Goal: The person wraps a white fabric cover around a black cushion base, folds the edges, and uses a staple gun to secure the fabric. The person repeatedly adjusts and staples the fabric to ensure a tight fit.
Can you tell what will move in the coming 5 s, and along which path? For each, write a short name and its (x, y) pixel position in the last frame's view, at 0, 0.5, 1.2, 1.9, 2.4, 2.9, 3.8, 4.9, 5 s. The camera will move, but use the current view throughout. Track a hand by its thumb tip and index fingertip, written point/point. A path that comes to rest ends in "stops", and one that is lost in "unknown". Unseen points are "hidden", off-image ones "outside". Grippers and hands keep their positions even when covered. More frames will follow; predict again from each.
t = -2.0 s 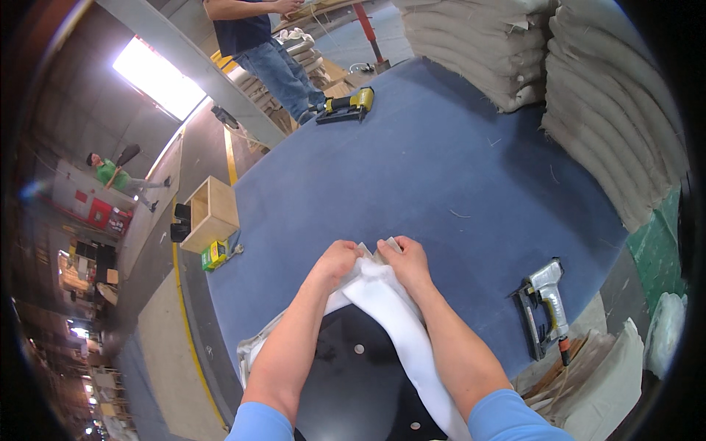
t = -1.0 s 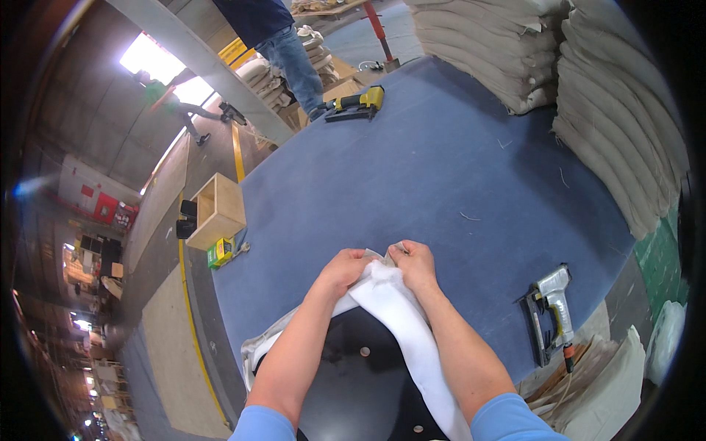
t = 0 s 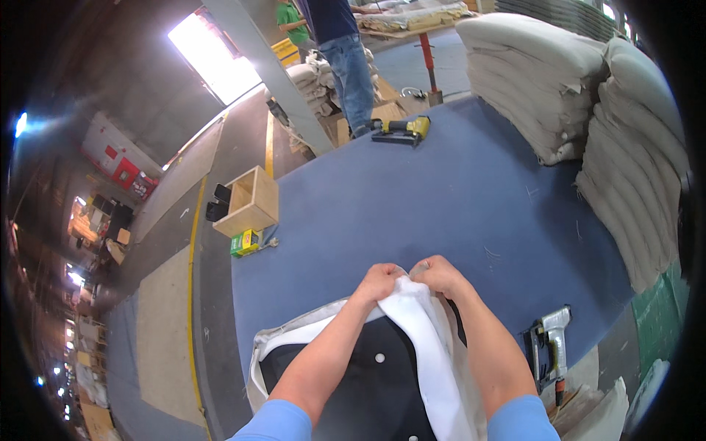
left hand: (402, 273)/(405, 277) (400, 274)/(404, 280) (399, 271)/(401, 274) (400, 278)/(399, 282) (411, 283)/(391, 278) (407, 281)/(392, 280) (398, 279)/(398, 281) stops
right hand: (411, 280)/(410, 277) (409, 286)/(410, 282) (406, 284)/(415, 283) (408, 277)/(411, 279) (407, 275)/(415, 277) (408, 277)/(412, 278) (415, 299)/(401, 288) (407, 283)/(411, 279) (406, 285)/(410, 282)

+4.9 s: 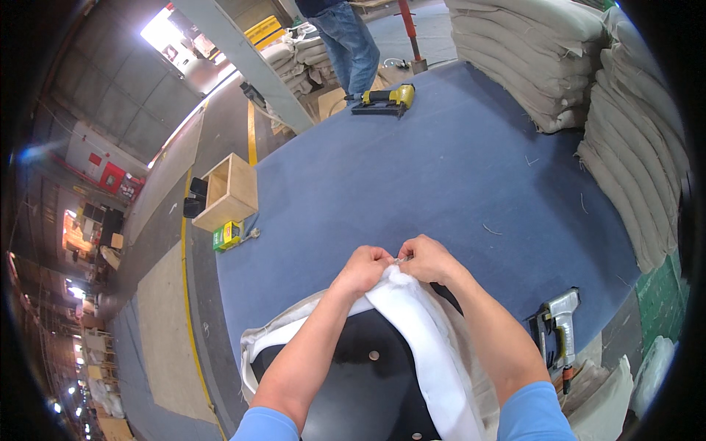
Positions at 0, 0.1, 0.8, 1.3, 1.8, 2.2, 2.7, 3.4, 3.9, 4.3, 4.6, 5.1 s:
left hand: (392, 259)/(393, 266) (391, 259)/(392, 265) (397, 264)/(390, 268) (398, 264)/(398, 262) (399, 284)/(402, 276) (396, 261)/(389, 267) (390, 263)/(391, 265) (391, 257)/(395, 260) stops

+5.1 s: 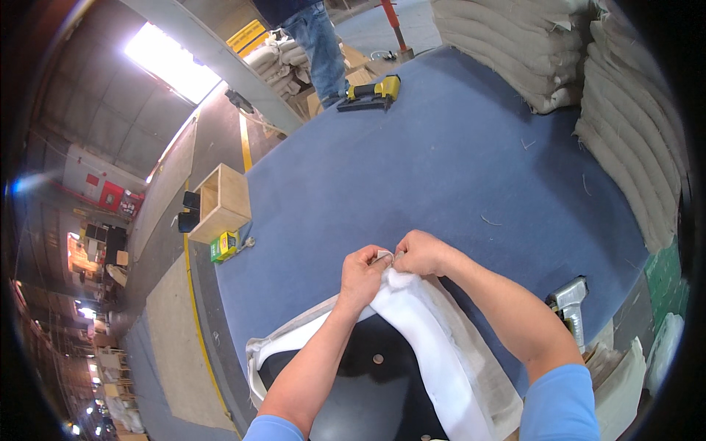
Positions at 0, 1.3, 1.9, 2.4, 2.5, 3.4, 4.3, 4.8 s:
left hand: (389, 256)/(389, 259) (385, 270)/(388, 265) (379, 282)/(389, 277) (374, 290)/(390, 281) (376, 289)/(390, 280) (388, 282)/(399, 275) (379, 293)/(396, 285) (384, 299)/(396, 291)
right hand: (397, 268)/(403, 268) (403, 274)/(402, 270) (409, 287)/(405, 282) (409, 293)/(407, 288) (408, 290)/(406, 286) (411, 285)/(410, 282) (415, 297)/(410, 293) (413, 296)/(410, 294)

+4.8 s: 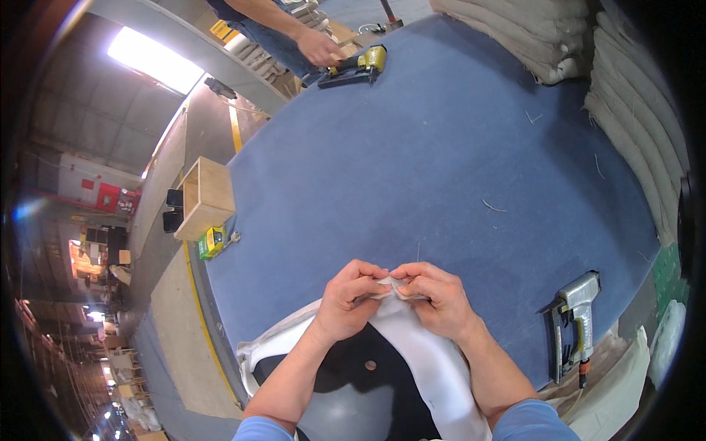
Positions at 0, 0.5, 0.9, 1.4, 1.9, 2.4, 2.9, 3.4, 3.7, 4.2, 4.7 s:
silver pneumatic staple gun: (574, 318) (574, 318) (574, 318) (574, 318) (574, 318) (574, 318) (574, 318) (586, 311) (566, 284) (443, 252) (446, 249)
left hand: (376, 296)/(388, 289) (377, 290)/(383, 284) (377, 279)/(382, 274) (376, 287)/(387, 280) (378, 269)/(391, 272) (394, 266)/(399, 273) (403, 269)/(398, 270) (412, 278)/(412, 268) (415, 278)/(414, 264) stops
right hand: (408, 293)/(404, 292) (413, 293)/(404, 287) (413, 291)/(405, 286) (408, 295)/(402, 291) (406, 310)/(395, 306) (400, 312)/(392, 309) (452, 326)/(442, 313) (584, 315)/(598, 289) (552, 305)/(549, 263) (458, 251)/(394, 262) (455, 244)/(395, 264)

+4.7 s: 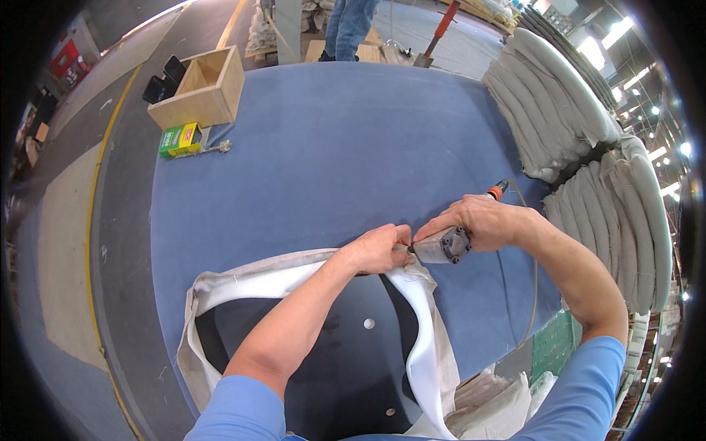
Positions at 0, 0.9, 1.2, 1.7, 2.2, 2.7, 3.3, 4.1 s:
black cushion base with white fabric cover: (318, 353) (317, 359) (313, 361) (315, 366) (323, 348) (315, 403) hidden outside
silver pneumatic staple gun: (449, 241) (482, 263) (483, 304) (496, 309) stops
left hand: (410, 259)/(406, 246) (381, 245)/(376, 233) (187, 277)/(170, 260) (221, 261)/(209, 237) (234, 255)/(235, 248) (172, 340)/(159, 303) unknown
right hand: (467, 239)/(418, 238) (482, 278)/(472, 244) (480, 317)/(478, 290) (381, 268)/(380, 249) (342, 230)/(340, 224) (363, 259)/(362, 247) unknown

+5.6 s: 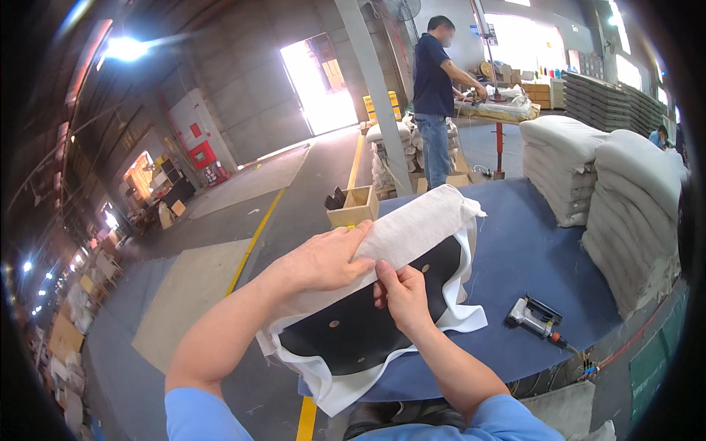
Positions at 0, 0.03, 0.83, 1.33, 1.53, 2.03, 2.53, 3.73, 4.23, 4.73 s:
black cushion base with white fabric cover: (370, 303) (369, 302) (370, 291) (352, 305) (350, 307) (352, 308) (347, 311) (465, 335) (440, 329) (362, 344)
silver pneumatic staple gun: (534, 319) (534, 319) (535, 318) (481, 309) (421, 297) (387, 292) (477, 301) hidden hidden (513, 321)
left hand: (369, 262)/(362, 221) (368, 263)/(360, 221) (343, 261)/(337, 222) (347, 269)/(340, 229) (350, 270)/(343, 228) (352, 273)/(345, 230) (324, 294)/(321, 242) (425, 346)/(409, 337) (366, 335)/(369, 339) (314, 371)/(314, 371)
right hand: (379, 262)/(376, 285) (378, 263)/(375, 284) (533, 330)/(538, 312) (476, 319)/(476, 299) (413, 320)/(419, 270) (376, 313)/(387, 265) (468, 320)/(475, 281) (553, 276)/(543, 289) (533, 280)/(528, 271) (413, 323)/(414, 295)

